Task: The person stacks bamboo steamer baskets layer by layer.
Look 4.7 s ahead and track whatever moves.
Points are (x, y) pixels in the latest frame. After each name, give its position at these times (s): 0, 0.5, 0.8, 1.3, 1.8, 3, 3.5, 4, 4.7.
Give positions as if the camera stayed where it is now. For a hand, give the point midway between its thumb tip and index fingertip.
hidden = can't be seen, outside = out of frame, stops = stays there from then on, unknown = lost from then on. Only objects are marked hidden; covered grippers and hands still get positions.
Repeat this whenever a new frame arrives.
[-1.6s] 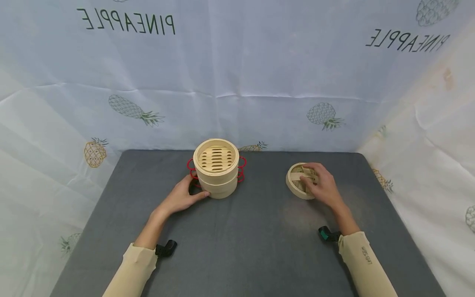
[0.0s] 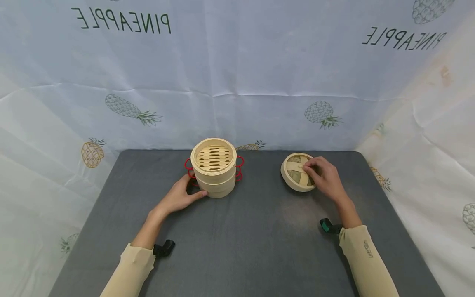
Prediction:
round woven bamboo steamer lid: (299, 171) (294, 167) (291, 164) (285, 157) (276, 150) (254, 144) (245, 144) (234, 145) (223, 147)
right hand: (307, 169) (301, 165) (298, 161) (293, 154) (284, 147) (260, 140) (250, 139) (239, 140) (226, 141)

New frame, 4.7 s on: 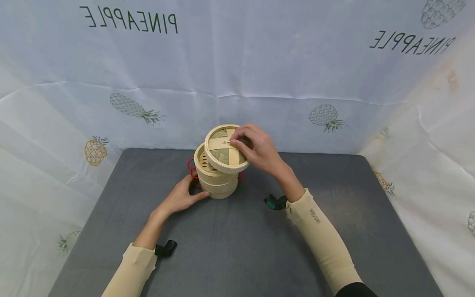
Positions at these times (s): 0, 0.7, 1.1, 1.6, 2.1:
round woven bamboo steamer lid: (227, 148) (219, 150) (215, 150) stops
right hand: (230, 142) (221, 145) (217, 146) stops

